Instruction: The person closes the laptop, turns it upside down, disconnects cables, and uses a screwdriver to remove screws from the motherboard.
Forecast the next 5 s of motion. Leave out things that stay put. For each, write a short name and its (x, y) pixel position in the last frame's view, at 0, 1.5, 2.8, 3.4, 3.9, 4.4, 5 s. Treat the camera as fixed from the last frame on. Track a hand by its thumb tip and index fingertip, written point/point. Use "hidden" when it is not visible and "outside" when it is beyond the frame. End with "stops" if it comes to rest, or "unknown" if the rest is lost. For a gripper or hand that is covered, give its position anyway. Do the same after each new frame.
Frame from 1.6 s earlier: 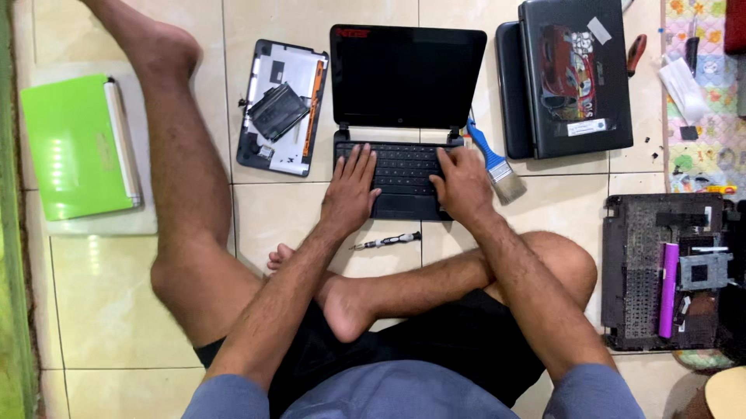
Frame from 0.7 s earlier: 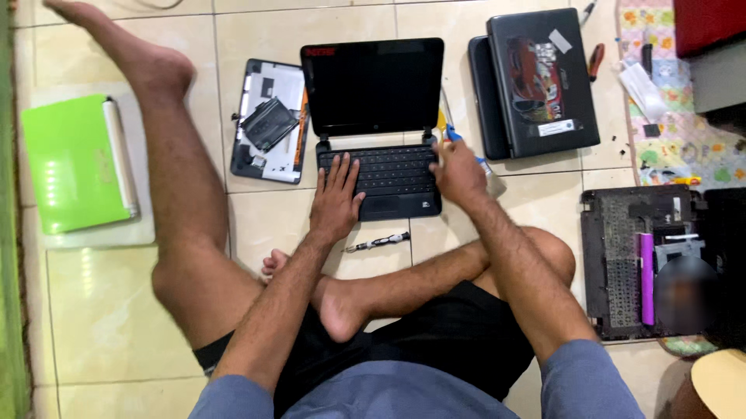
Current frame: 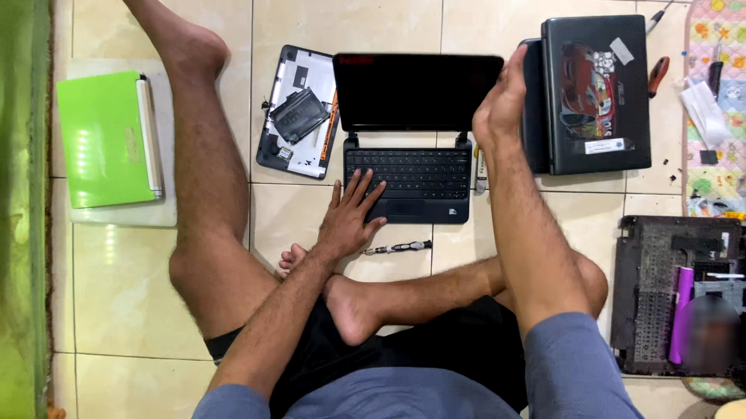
small black laptop with silver lid: (410, 140) (401, 179) (403, 191) (407, 178) stops
left hand: (386, 218)/(383, 182) (349, 203)/(328, 168) (343, 204)/(318, 178) (353, 215)/(343, 187) (352, 212)/(336, 191) (352, 213)/(337, 194) (296, 142)/(286, 129)
right hand: (523, 52)/(522, 48) (448, 214)/(474, 167) (461, 194)/(483, 162) (472, 194)/(474, 174) (459, 199)/(465, 172) (456, 196)/(466, 178) (456, 197)/(470, 182)

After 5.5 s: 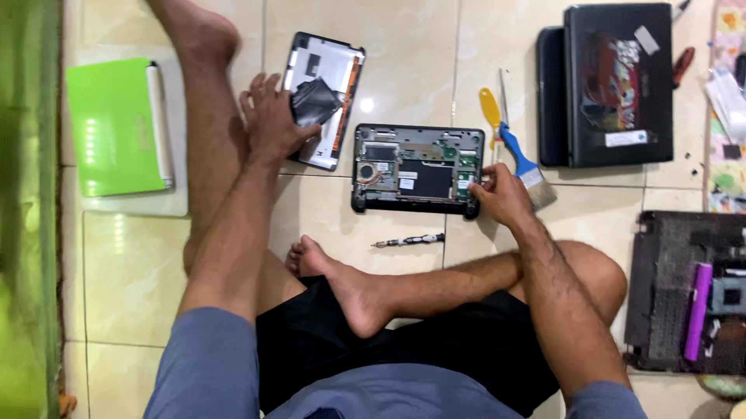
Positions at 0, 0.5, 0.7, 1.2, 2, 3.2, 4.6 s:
black drive in caddy: (314, 102) (418, 168) (429, 179) (432, 182) (426, 183) (413, 178) (423, 181)
left hand: (321, 128)/(293, 102) (404, 192)/(403, 149) (415, 203)/(418, 162) (423, 195)/(421, 162) (401, 178)/(400, 159) (403, 161)/(401, 159) (399, 157)/(398, 159)
right hand: (471, 185)/(485, 174) (474, 176)/(476, 158) (472, 179)/(475, 161) (453, 184)/(454, 162) (452, 181)/(452, 158) (421, 157)/(421, 151) (413, 150)/(414, 144)

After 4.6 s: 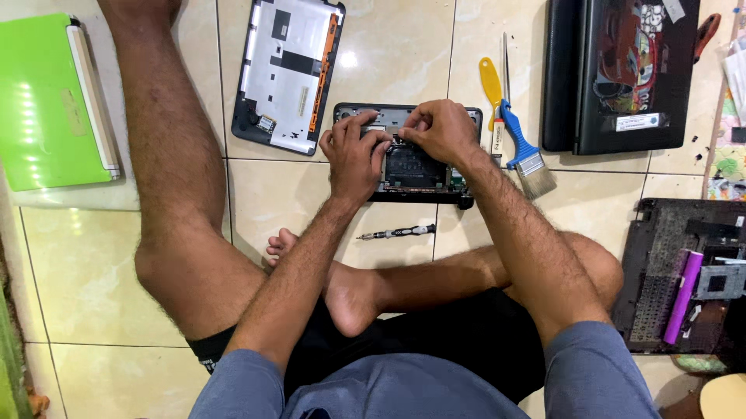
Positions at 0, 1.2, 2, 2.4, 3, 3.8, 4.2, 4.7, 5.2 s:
black and silver precision screwdriver: (396, 233) (396, 233) (396, 233) (395, 230) (431, 222) (445, 195) (445, 195) stops
left hand: (388, 140)/(388, 143) (390, 144)/(386, 141) (290, 131)/(291, 127) (309, 133)/(305, 130) (334, 186)/(341, 194) (392, 204)/(391, 198) (392, 201)/(392, 197) (388, 196)/(391, 192) (387, 197)/(389, 191)
right hand: (405, 133)/(407, 126) (411, 141)/(406, 137) (421, 251)/(417, 232) (416, 237)/(412, 217) (446, 238)/(446, 215) (467, 189)/(483, 179) (466, 190)/(482, 180) (461, 197)/(481, 188) (459, 199)/(478, 190)

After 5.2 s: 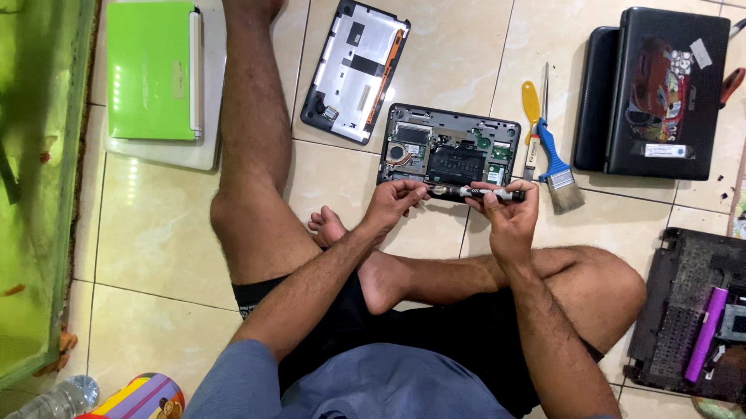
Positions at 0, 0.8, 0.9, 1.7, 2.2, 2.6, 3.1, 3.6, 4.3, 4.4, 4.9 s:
black and silver precision screwdriver: (480, 193) (475, 192) (475, 192) (501, 187) (523, 171) (519, 171) (514, 167) hidden hidden hidden hidden
left hand: (425, 189)/(426, 185) (425, 186)/(428, 182) (424, 185)/(427, 182) (417, 177)/(422, 169) (424, 188)/(419, 168) (424, 188)/(419, 167) (443, 183)/(448, 166) (467, 161)/(470, 135) (347, 126)/(337, 116) stops
right hand: (492, 193)/(510, 187) (485, 194)/(506, 193) (484, 194)/(504, 192) (510, 183)/(530, 183) (518, 166)/(532, 167) (509, 167)/(523, 170) (502, 163)/(510, 157) (499, 173)/(494, 146) (489, 163)/(489, 135) (494, 163)/(496, 134) (496, 162)/(498, 129)

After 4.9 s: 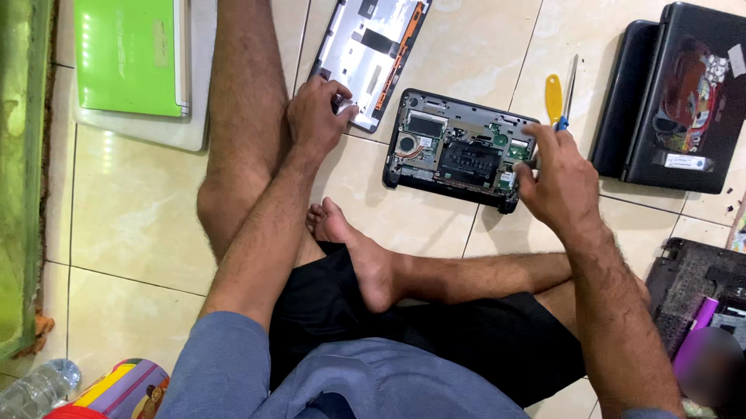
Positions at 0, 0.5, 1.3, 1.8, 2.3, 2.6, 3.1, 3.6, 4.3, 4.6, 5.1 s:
black and silver precision screwdriver: hidden hidden hidden hidden (545, 175) (582, 193) (579, 177) (576, 161) (521, 172) (520, 174) (524, 170)
small silver metal bracket: (340, 98) (340, 98) (340, 98) (338, 100) (330, 103) (403, 126) (528, 152) (522, 153) (515, 153) stops
left hand: (358, 109)/(350, 96) (359, 104)/(358, 98) (327, 91)/(324, 79) (343, 104)/(336, 89) (347, 100)/(336, 85) (402, 125)/(403, 115) (526, 150)/(536, 127) (521, 166)/(519, 163) (514, 181)/(512, 177) stops
right hand: (520, 166)/(526, 131) (523, 168)/(530, 149) (528, 170)/(531, 164) (524, 167)/(530, 158) (530, 178)/(540, 166) (590, 159)/(586, 166) (528, 172)/(539, 154) (556, 154)/(565, 153) (517, 170)/(525, 169) (518, 165)/(523, 169) (524, 167)/(521, 166)

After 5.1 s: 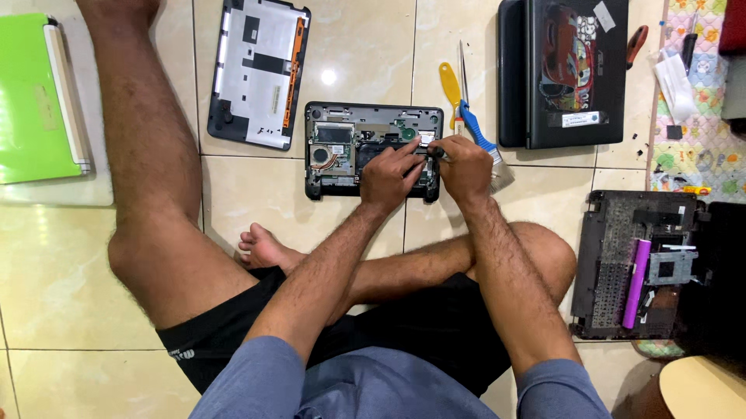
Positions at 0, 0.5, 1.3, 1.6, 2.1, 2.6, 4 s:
black and silver precision screwdriver: (435, 151) (445, 145) (443, 144) (447, 144) (447, 139) (452, 130) (454, 127)
left hand: (423, 163)/(422, 159) (424, 160)/(422, 159) (425, 161)/(424, 158) (425, 161)/(424, 158) (426, 159)/(424, 158) (424, 161)/(422, 157) (253, 128)/(253, 118)
right hand: (434, 149)/(430, 148) (430, 147)/(430, 140) (429, 146)/(431, 139) (431, 144)/(432, 140) (430, 143)/(432, 135) (429, 139)/(436, 132) (434, 136)/(436, 126)

